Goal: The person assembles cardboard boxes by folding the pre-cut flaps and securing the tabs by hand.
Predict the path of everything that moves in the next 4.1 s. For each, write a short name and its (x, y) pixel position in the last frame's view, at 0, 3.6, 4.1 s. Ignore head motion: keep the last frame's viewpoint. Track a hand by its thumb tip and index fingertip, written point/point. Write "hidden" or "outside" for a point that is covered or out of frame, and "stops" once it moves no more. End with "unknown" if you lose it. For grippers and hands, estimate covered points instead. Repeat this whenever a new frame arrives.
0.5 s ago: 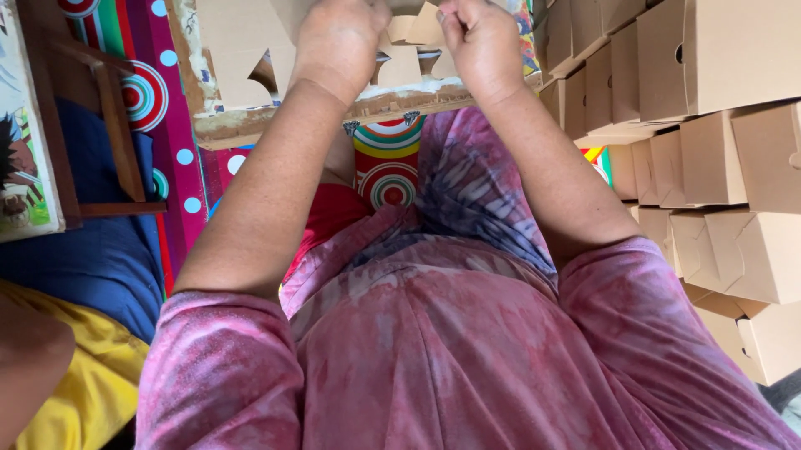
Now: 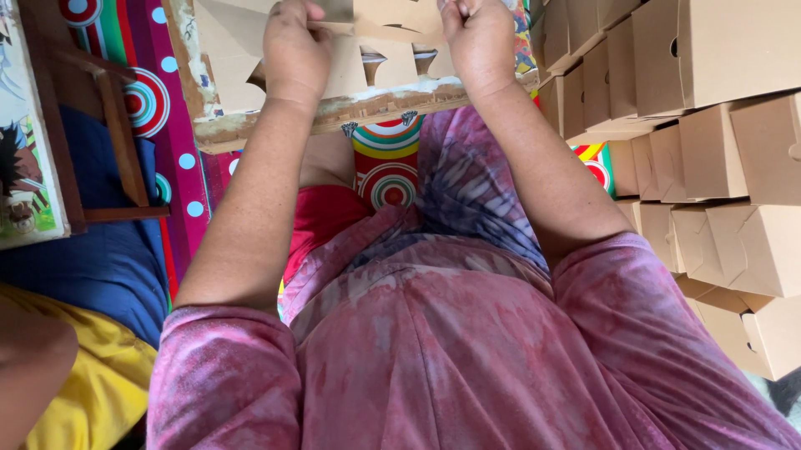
right hand: (453, 5)/(470, 31) (413, 44)/(399, 1) (418, 22)/(409, 4)

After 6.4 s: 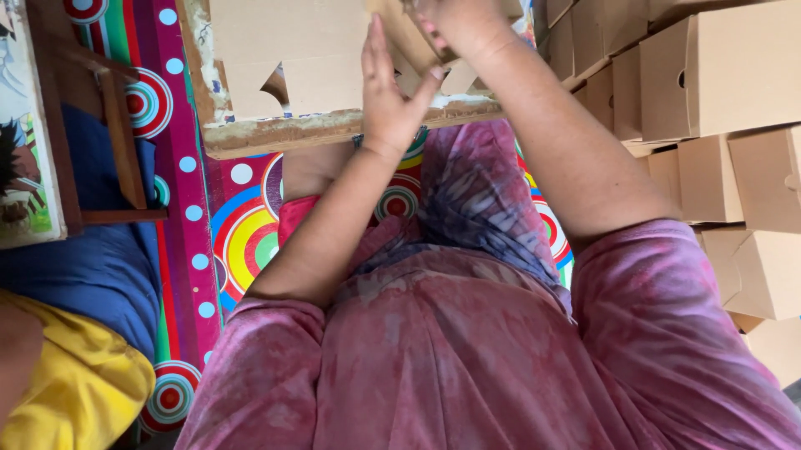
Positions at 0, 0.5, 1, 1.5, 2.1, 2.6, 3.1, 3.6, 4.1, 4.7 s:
brown cardboard box with pre-cut flaps: (416, 30) (420, 21) (423, 43) (426, 40) (447, 34) (438, 38) (406, 12) (406, 10) (413, 15) (386, 25)
left hand: (433, 62)/(369, 15) (422, 49)/(405, 8) (369, 69)/(404, 13) (409, 43)/(394, 12) (394, 30)/(394, 1) unknown

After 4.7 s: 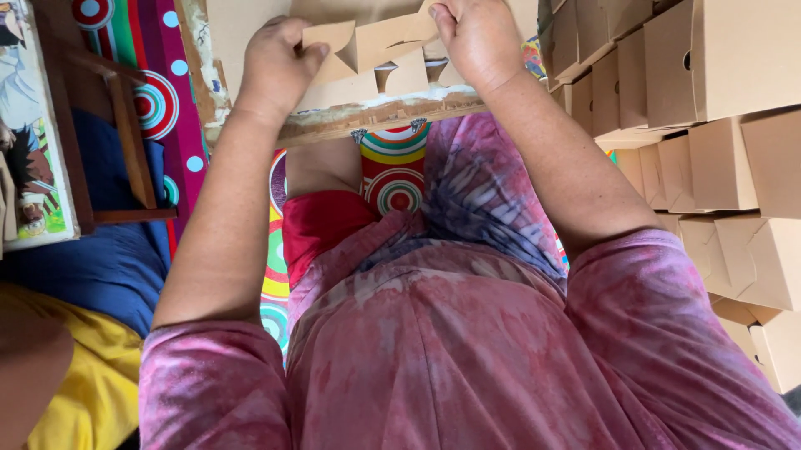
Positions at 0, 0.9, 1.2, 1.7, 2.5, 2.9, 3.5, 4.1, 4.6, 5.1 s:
brown cardboard box with pre-cut flaps: (379, 27) (395, 25) (397, 27) (405, 24) (398, 21) (403, 28) (390, 28) (390, 32) (389, 30) (396, 24)
left hand: (324, 45)/(315, 40) (367, 51)/(374, 8) (379, 66)/(390, 7) (397, 68)/(381, 73) (415, 77)/(392, 64) (393, 71)/(390, 71) (366, 50)/(378, 53) (390, 67)/outside (379, 66)/(371, 18) (398, 76)/(393, 42)
right hand: (437, 10)/(447, 22) (434, 37)/outside (436, 39)/(401, 13) (438, 25)/(429, 23) (411, 34)/(401, 35) (432, 32)/outside (416, 30)/(399, 8) (422, 33)/outside (419, 55)/(400, 9) (432, 36)/(424, 10)

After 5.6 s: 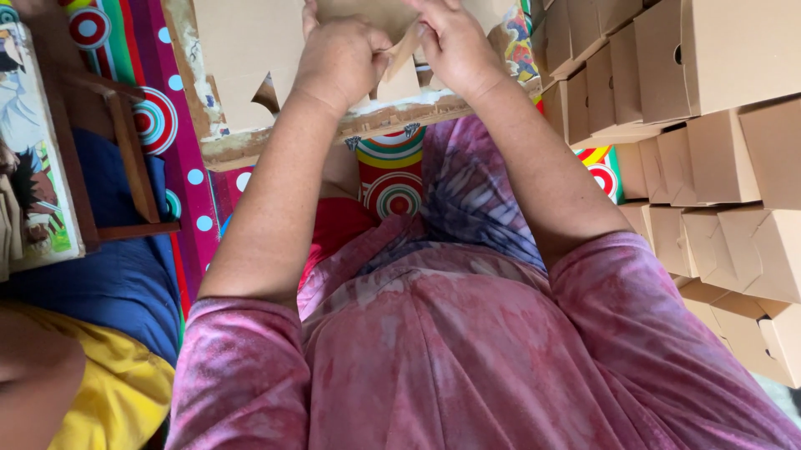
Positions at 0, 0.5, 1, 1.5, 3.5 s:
left hand: (379, 54)/(375, 74) (418, 65)/(408, 57) (386, 38)/(388, 50) (395, 30)/(395, 37) (370, 40)/(372, 53)
right hand: (429, 26)/(406, 2) (446, 33)/(407, 3) (429, 21)/outside (441, 41)/outside unknown

